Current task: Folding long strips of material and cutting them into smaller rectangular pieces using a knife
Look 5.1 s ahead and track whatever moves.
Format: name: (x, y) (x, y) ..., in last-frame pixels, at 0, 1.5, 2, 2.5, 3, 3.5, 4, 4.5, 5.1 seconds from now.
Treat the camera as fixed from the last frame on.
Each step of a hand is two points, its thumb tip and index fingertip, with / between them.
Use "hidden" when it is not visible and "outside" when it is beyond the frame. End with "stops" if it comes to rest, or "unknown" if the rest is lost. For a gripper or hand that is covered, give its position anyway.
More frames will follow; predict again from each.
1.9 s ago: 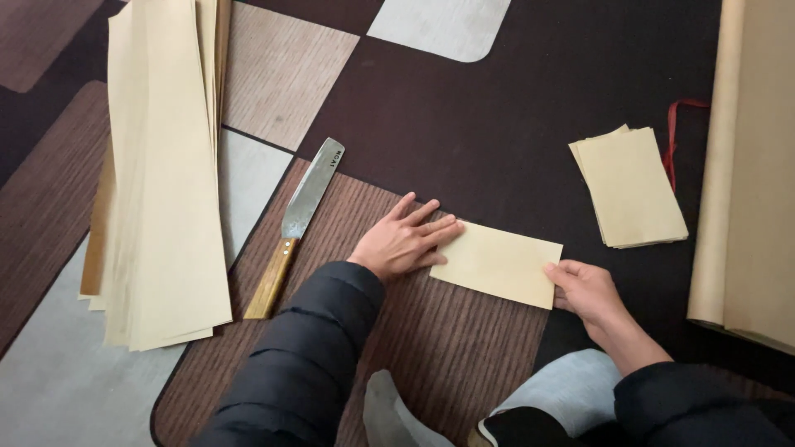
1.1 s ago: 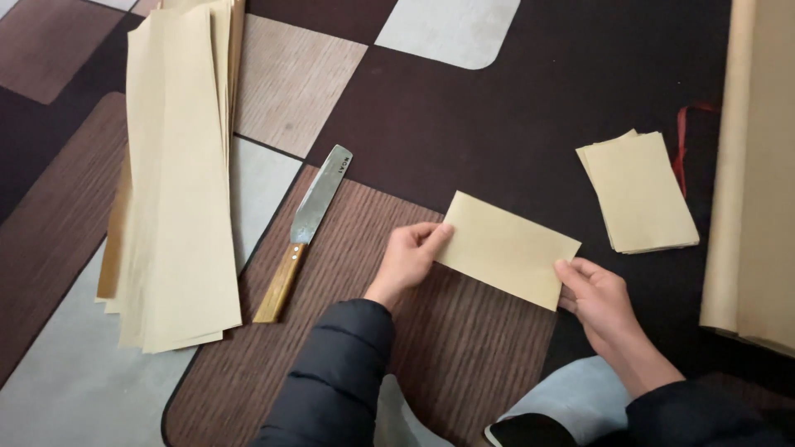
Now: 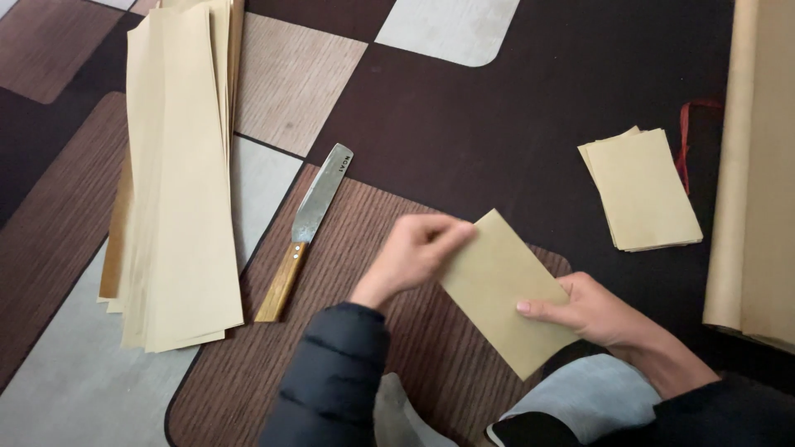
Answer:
wooden-handled knife: (304, 232) (418, 243) (416, 241) (415, 243) (442, 242) (469, 231) (436, 247) (440, 244) (453, 243)
small folded tan paper: (509, 292) (604, 249) (602, 251) (600, 251) (562, 259) (548, 262) (569, 265) (567, 269) (544, 278)
left hand: (472, 230)/(473, 243) (401, 275)/(384, 249) (398, 274)/(380, 245) (397, 274)/(382, 246) (427, 266)/(415, 239) (458, 254)/(442, 224) (418, 275)/(406, 242) (421, 270)/(410, 235) (435, 265)/(423, 233)
right hand: (519, 307)/(511, 315) (615, 263)/(593, 259) (613, 264)/(590, 262) (610, 265)/(589, 263) (572, 274)/(556, 274) (556, 278)/(540, 280) (578, 281)/(564, 286) (579, 284)/(565, 293) (557, 294)/(544, 305)

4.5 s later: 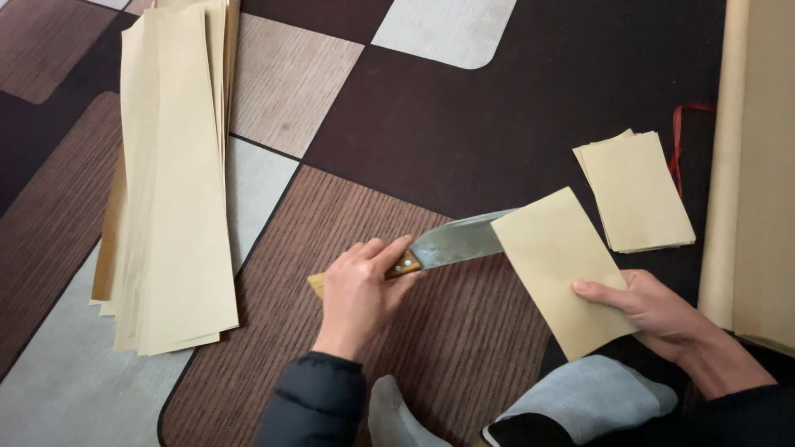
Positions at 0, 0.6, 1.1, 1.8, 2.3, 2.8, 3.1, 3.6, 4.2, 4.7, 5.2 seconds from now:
wooden-handled knife: (437, 247) (451, 245) (364, 196) (337, 242) stops
small folded tan paper: (564, 272) (542, 282) (556, 296) (529, 269) (583, 198) (637, 190) (622, 192) stops
long tan paper strip: (188, 178) (188, 178) (188, 178) (188, 178) (188, 178) (188, 178) (188, 178) (188, 178) (177, 178) (200, 168) (364, 201)
left hand: (418, 273)/(407, 238) (432, 268)/(421, 236) (356, 235)/(333, 206) (502, 271)/(491, 285) (476, 256)/(474, 252) (466, 256)/(470, 250) (460, 255)/(462, 246) (249, 282)/(206, 272) (198, 288)/(203, 294) (276, 240)/(265, 266) (457, 210)/(471, 248)
right hand: (576, 287)/(562, 296) (554, 297)/(541, 307) (568, 312)/(559, 325) (535, 289)/(534, 294) (638, 242)/(632, 247) (687, 216)/(711, 209) (638, 226)/(646, 223) (517, 249)/(512, 244) (523, 256)/(515, 254) (494, 274)/(492, 253) (513, 257)/(516, 256)

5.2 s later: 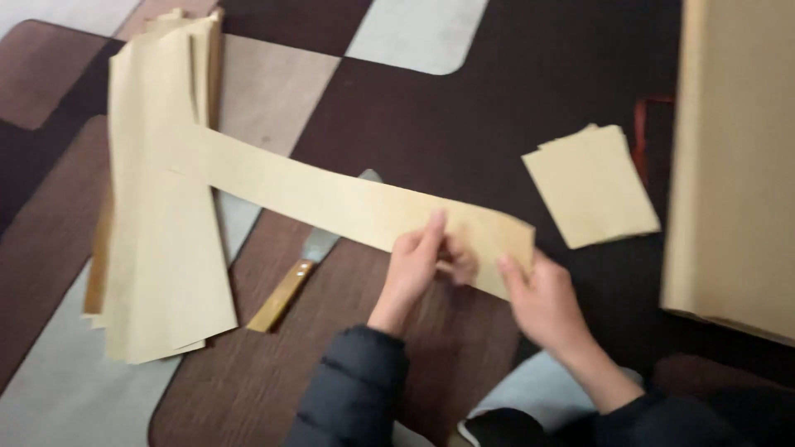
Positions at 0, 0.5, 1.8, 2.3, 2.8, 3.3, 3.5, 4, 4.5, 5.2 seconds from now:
long tan paper strip: (354, 206) (457, 234) (484, 262) (486, 261) (486, 261) (485, 261) (486, 261) (485, 260) (511, 267) (507, 271)
left hand: (449, 212)/(464, 248) (388, 214)/(394, 209) (514, 289)/(512, 257) (522, 291)/(519, 259) (520, 290)/(518, 259) (522, 291)/(520, 259) (522, 292)/(520, 260) (522, 290)/(519, 258) (408, 280)/(409, 249) (400, 272)/(403, 240)
right hand: (504, 256)/(508, 255) (630, 262)/(618, 263) (578, 267)/(577, 272) (581, 268)/(576, 274) (579, 271)/(573, 276) (579, 269)/(574, 275) (579, 268)/(572, 275) (579, 269)/(575, 274) (610, 268)/(607, 277) (614, 273)/(609, 278)

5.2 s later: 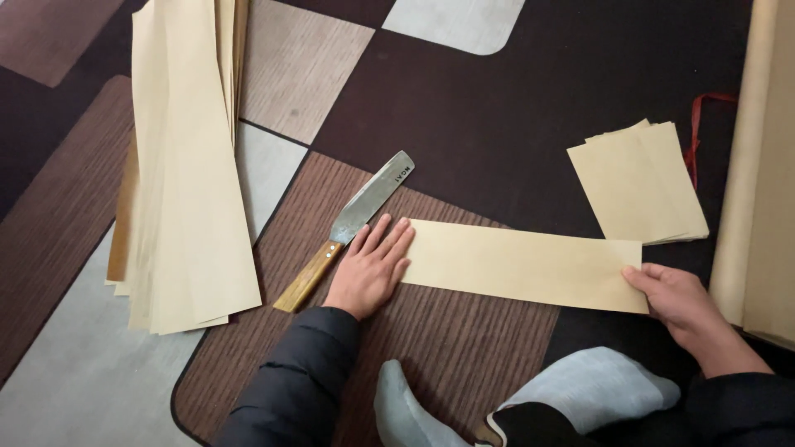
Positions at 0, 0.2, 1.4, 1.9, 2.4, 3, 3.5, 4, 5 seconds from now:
wooden-handled knife: (344, 231) (344, 231) (344, 231) (344, 231) (344, 231) (342, 230) (430, 225) stops
long tan paper strip: (522, 266) (520, 265) (518, 276) (536, 271) (544, 267) (589, 236) (628, 231) (625, 229) (618, 230)
left hand: (408, 261)/(412, 228) (406, 255)/(413, 227) (407, 246)/(394, 242) (447, 222)/(438, 218) (472, 192)/(479, 204) (338, 262)/(315, 242) (410, 262)/(392, 237) stops
right hand: (625, 272)/(618, 276) (625, 272)/(617, 275) (624, 289)/(618, 293) (578, 256)/(605, 217) (528, 254)/(530, 270) (598, 237)/(583, 256) (651, 217)/(626, 233) (650, 218)/(626, 237) (639, 220)/(617, 240)

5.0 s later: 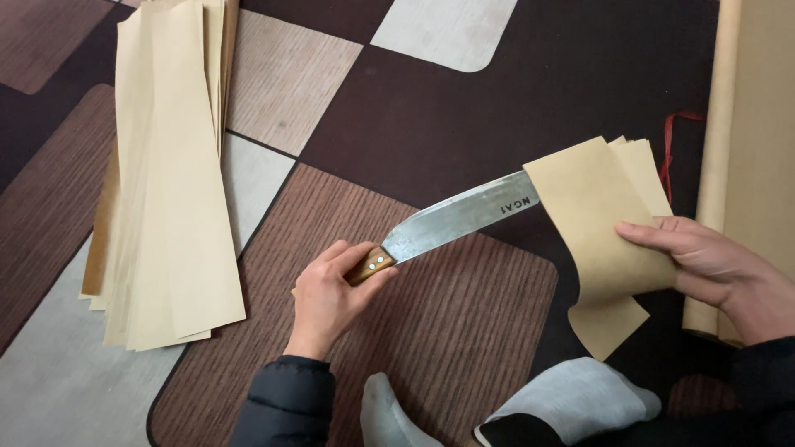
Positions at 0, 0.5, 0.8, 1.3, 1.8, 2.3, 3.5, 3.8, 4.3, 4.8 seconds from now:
wooden-handled knife: (414, 237) (456, 212) (455, 212) (436, 223) (428, 222) (441, 213) (310, 225) stops
long tan paper strip: (600, 240) (561, 244) (559, 245) (569, 240) (565, 237) (547, 244) (486, 248) (479, 256) (446, 229) (486, 259)
left hand: (395, 273)/(376, 249) (443, 243)/(425, 220) (441, 242)/(421, 217) (419, 257)/(400, 229) (409, 255)/(390, 225) (421, 245)/(404, 211) (424, 221)/(413, 236) (411, 216)/(420, 202) (360, 214)/(361, 224) (493, 298)/(501, 262)
right hand: (620, 230)/(600, 250) (567, 235)/(556, 245) (566, 236)/(552, 242) (582, 235)/(638, 241) (585, 236)/(576, 244) (563, 247)/(549, 254) (545, 236)/(561, 203) (536, 259)/(556, 212) (539, 258)/(540, 268) (526, 273)/(523, 273)

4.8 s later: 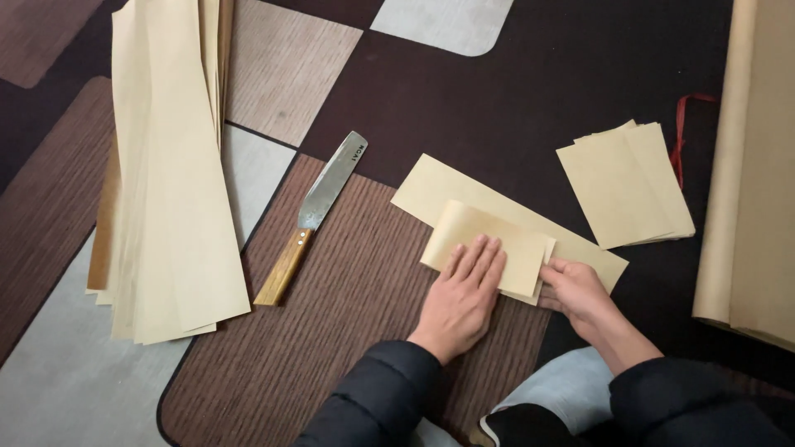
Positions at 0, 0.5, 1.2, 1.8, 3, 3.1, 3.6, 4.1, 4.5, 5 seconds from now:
long tan paper strip: (489, 250) (490, 260) (487, 270) (488, 269) (483, 268) (484, 266) (484, 269) (494, 264) (497, 256) (505, 293)
left hand: (497, 289)/(505, 252) (467, 265)/(464, 228) (443, 276)/(448, 240) (444, 276)/(449, 240) (430, 238)/(441, 211) (431, 244)/(442, 221) (433, 290)/(441, 226) (438, 305)/(428, 223) (442, 217)/(431, 243) (482, 229)/(488, 239)
right hand: (531, 263)/(527, 263) (530, 263)/(526, 269) (529, 266)/(522, 274) (529, 265)/(522, 272) (531, 265)/(525, 272) (533, 263)/(526, 271) (532, 264)/(525, 272) (546, 264)/(542, 268) (555, 272)/(534, 281) (515, 301)/(506, 305)

